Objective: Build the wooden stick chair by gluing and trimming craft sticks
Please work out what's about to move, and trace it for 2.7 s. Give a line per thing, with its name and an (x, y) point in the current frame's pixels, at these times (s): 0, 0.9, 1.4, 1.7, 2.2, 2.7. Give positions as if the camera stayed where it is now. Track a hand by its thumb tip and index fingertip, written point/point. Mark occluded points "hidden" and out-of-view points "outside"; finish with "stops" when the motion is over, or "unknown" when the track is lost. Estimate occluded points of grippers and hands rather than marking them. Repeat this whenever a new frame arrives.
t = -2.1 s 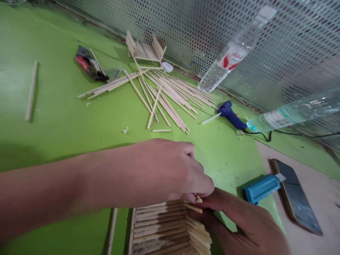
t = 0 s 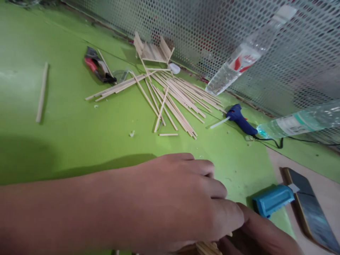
wooden stick chair with long legs: (199, 249) (173, 244) (191, 253) (174, 248) (172, 246) (190, 237)
left hand: (209, 233)/(215, 223) (212, 223)/(213, 231) (203, 223)/(210, 233) (212, 219)/(209, 228) (210, 226)/(214, 227) (212, 238)/(218, 232)

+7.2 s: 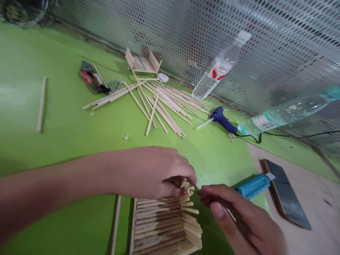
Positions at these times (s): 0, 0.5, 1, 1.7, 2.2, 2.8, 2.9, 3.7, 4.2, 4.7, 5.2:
wooden stick chair with long legs: (162, 223) (151, 220) (157, 207) (175, 215) (179, 204) (184, 204) (185, 205) (192, 201) stops
left hand: (184, 194)/(192, 191) (179, 193)/(172, 185) (183, 180)/(168, 173) (195, 182)/(181, 172) (192, 176)/(181, 175) (193, 175)/(185, 173) (191, 174)/(184, 172) (190, 172)/(183, 171) (184, 169)/(179, 171) stops

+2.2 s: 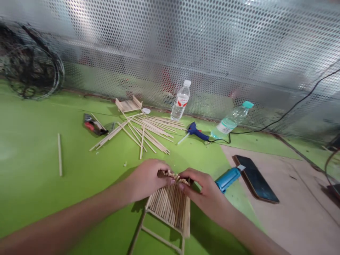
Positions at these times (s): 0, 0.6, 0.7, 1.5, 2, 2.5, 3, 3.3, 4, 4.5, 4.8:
wooden stick chair with long legs: (169, 203) (172, 202) (173, 203) (177, 198) (178, 197) (178, 197) (179, 197) (177, 194) (179, 198) (177, 193) (179, 194)
left hand: (175, 180)/(170, 184) (175, 179)/(172, 180) (174, 179)/(172, 180) (173, 178)/(171, 180) (170, 178)/(168, 180) (170, 176)/(168, 178) (171, 177)/(168, 178) (173, 173)/(171, 168) (176, 170)/(179, 167) (172, 163)/(174, 168) (163, 150)/(172, 160)
right hand: (179, 183)/(177, 183) (176, 179)/(175, 179) (177, 179)/(175, 180) (175, 172)/(172, 174) (177, 172)/(174, 176) (176, 172)/(175, 175) (175, 174)/(176, 176) (185, 161)/(183, 160) (190, 134)/(192, 130) (191, 197)/(197, 191) (194, 182)/(193, 185)

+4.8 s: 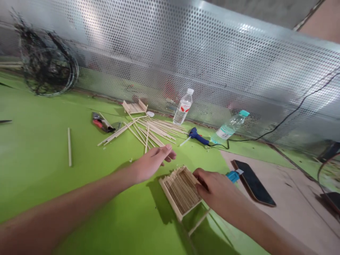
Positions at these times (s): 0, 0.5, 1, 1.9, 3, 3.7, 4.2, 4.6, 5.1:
wooden stick chair with long legs: (182, 191) (183, 178) (179, 168) (172, 146) (167, 134) (167, 130) (166, 133) stops
blue hot glue gun: (197, 136) (197, 136) (196, 136) (194, 135) (223, 122) (211, 134) (206, 147) stops
left hand: (170, 146)/(176, 157) (175, 148)/(179, 160) (171, 149)/(174, 156) (156, 142)/(162, 140) (153, 135)/(160, 135) (154, 130)/(161, 132) stops
right hand: (197, 180)/(195, 183) (184, 154)/(181, 158) (180, 140)/(173, 136) (193, 139)/(195, 134) (215, 126)/(210, 129) (199, 137)/(203, 132) (192, 145)/(200, 139) (194, 141)/(204, 142) (200, 142)/(203, 144)

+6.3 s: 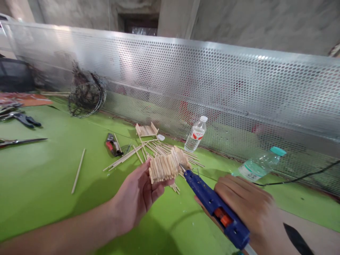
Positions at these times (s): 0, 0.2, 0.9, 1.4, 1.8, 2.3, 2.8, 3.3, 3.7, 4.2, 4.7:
blue hot glue gun: (216, 207) (216, 206) (216, 200) (217, 202) (217, 202) (213, 203) (211, 204) (208, 200) (209, 196) (216, 198) (214, 200)
right hand: (215, 197)/(217, 203) (213, 197)/(219, 207) (199, 196)/(207, 192) (197, 193)/(215, 202) (200, 195)/(217, 205) (201, 196)/(217, 206) (200, 197)/(215, 207) (198, 196)/(214, 208) (194, 195)/(208, 198) (195, 196)/(215, 204) (193, 194)/(215, 206)

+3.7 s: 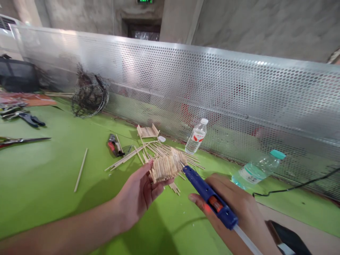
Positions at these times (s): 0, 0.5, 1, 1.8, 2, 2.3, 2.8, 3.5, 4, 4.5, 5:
wooden stick chair with long legs: (167, 166) (168, 168) (168, 171) (167, 165) (167, 165) (168, 168) (169, 173) (170, 171) (168, 165) (168, 169) (170, 174)
blue hot glue gun: (209, 196) (216, 198) (214, 200) (212, 201) (213, 199) (209, 203) (217, 200) (216, 202) (213, 203) (215, 203) (218, 203)
right hand: (194, 195)/(208, 199) (196, 196)/(215, 204) (194, 195)/(215, 206) (211, 200)/(218, 211) (210, 198)/(216, 207) (207, 195)/(201, 191) (212, 195)/(217, 202) (215, 200)/(220, 206) (211, 199)/(215, 203) unknown

